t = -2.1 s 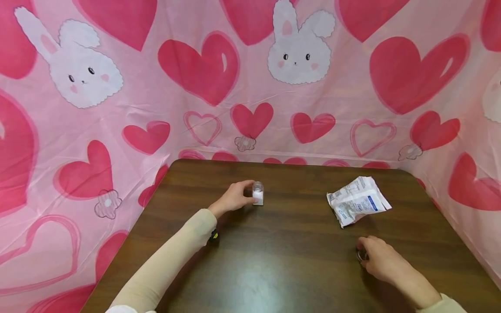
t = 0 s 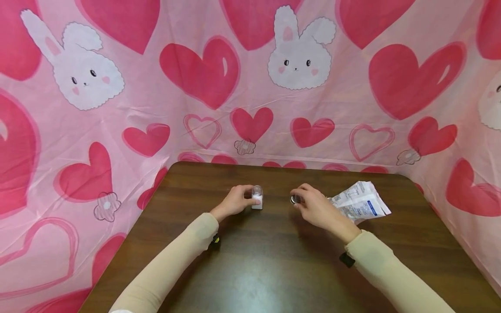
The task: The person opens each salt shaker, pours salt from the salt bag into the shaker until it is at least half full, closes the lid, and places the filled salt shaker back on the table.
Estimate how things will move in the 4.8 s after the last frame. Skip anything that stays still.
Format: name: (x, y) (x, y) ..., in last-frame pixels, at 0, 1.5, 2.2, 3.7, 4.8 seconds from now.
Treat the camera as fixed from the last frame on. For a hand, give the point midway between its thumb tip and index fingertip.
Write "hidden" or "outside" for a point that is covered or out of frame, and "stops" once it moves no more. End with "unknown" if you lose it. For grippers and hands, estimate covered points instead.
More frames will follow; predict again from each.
round metal salt shaker lid: (295, 199) (267, 186) (261, 186) (257, 188) (257, 188)
right hand: (293, 201) (264, 189) (258, 189) (253, 192) (253, 194)

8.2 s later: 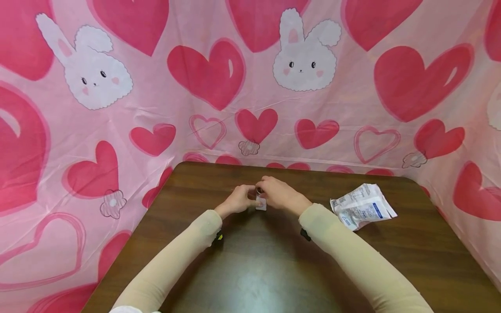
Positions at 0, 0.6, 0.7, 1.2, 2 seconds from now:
right hand: (258, 195) (257, 194) (257, 193) (257, 194) (271, 192)

